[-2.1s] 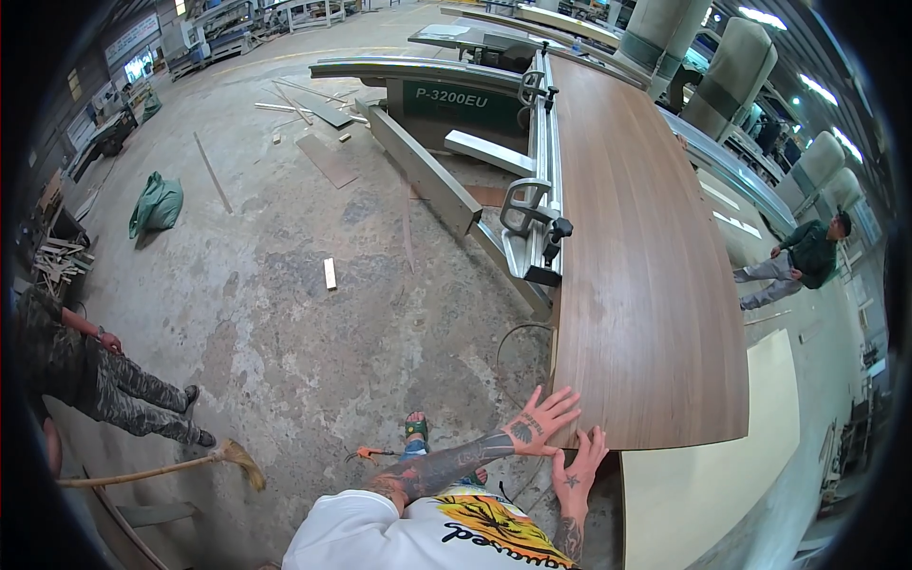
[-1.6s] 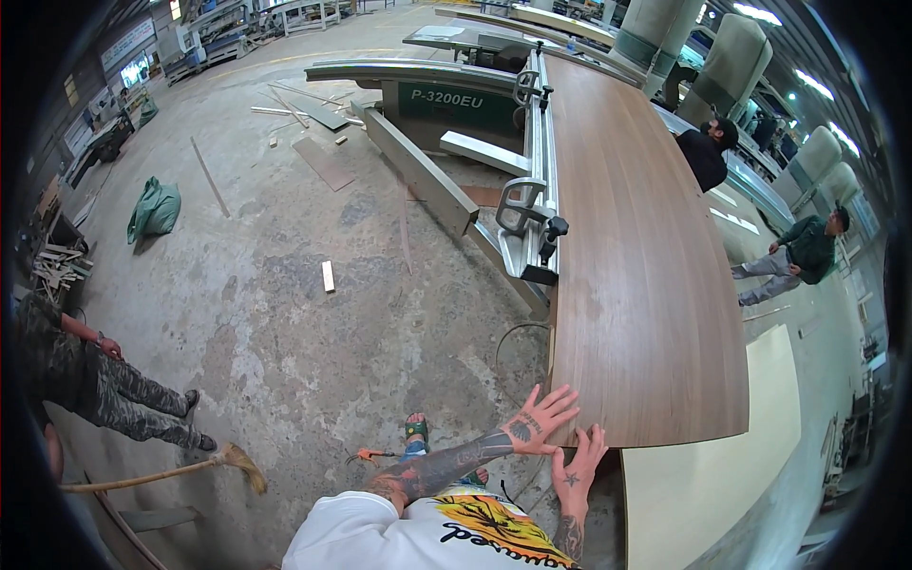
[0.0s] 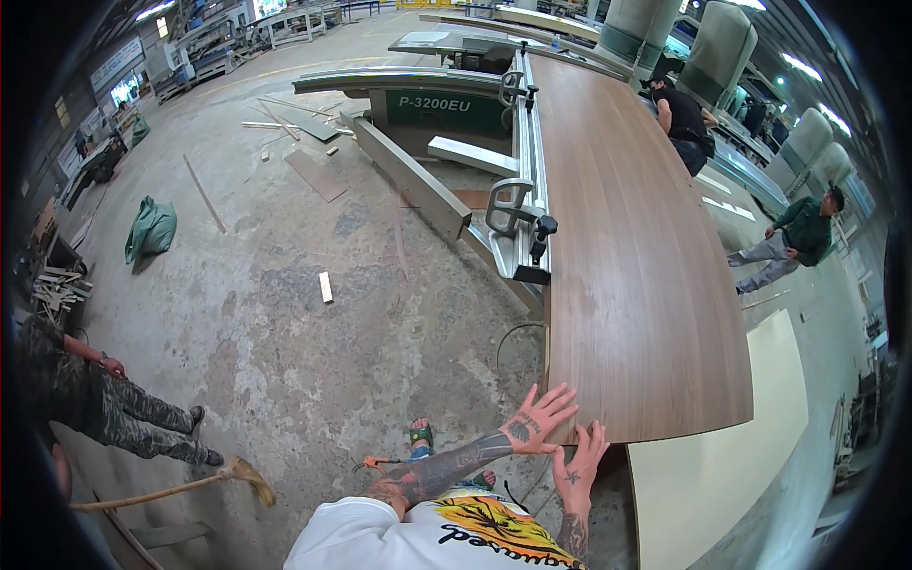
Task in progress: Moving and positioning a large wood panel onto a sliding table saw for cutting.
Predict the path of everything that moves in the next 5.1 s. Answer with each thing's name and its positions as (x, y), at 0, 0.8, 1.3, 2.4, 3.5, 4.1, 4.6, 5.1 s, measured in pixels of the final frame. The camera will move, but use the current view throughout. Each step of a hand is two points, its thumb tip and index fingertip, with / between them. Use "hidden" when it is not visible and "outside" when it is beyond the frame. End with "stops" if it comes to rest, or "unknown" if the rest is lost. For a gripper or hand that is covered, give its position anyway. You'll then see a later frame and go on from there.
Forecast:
large brown wood-grain panel: (627, 228) (633, 234) (635, 237) (629, 232) (622, 230) (622, 229) (624, 226) (609, 225)
right hand: (561, 451)/(582, 430) (558, 453)/(580, 431) (559, 452)/(581, 430) (549, 455)/(567, 428) (571, 457)/(576, 431) (597, 453)/(601, 429) (622, 456)/(626, 432) (647, 458)/(650, 436)

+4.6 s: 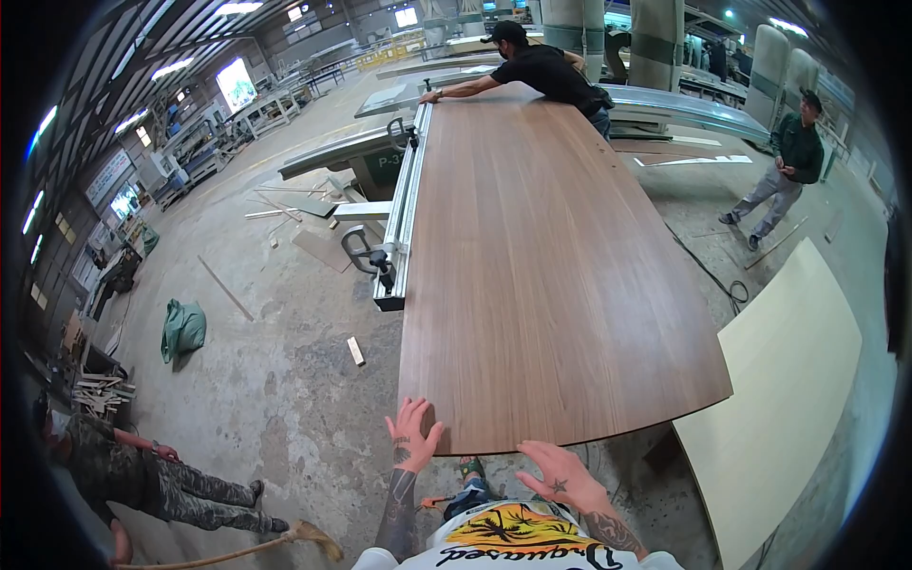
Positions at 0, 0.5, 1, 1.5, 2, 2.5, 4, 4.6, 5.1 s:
large brown wood-grain panel: (523, 232) (520, 235) (523, 241) (501, 257) stops
left hand: (440, 427)/(428, 405) (446, 428)/(421, 406) (482, 438)/(459, 417) (471, 557)/(454, 555) outside outside (330, 541)/(334, 538) (327, 544)/(330, 546) (331, 531)/(335, 531)
right hand: (523, 474)/(526, 448) (557, 475)/(561, 450) (608, 480)/(609, 454) (638, 479)/(631, 456) (581, 516)/(576, 489) outside/(378, 554) outside outside outside

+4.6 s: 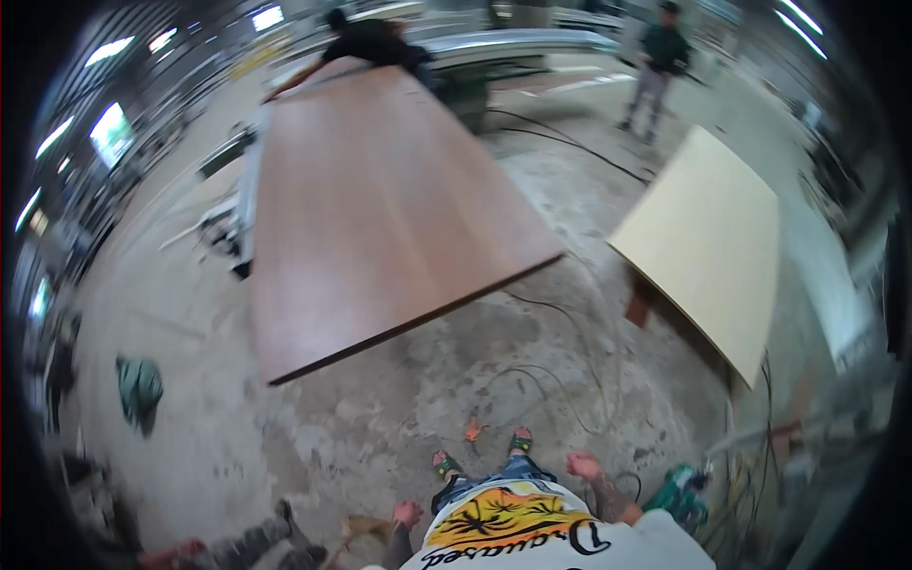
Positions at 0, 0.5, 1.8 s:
right hand: (568, 456)/(565, 465) (563, 456)/(561, 455) (549, 439)/(547, 442)

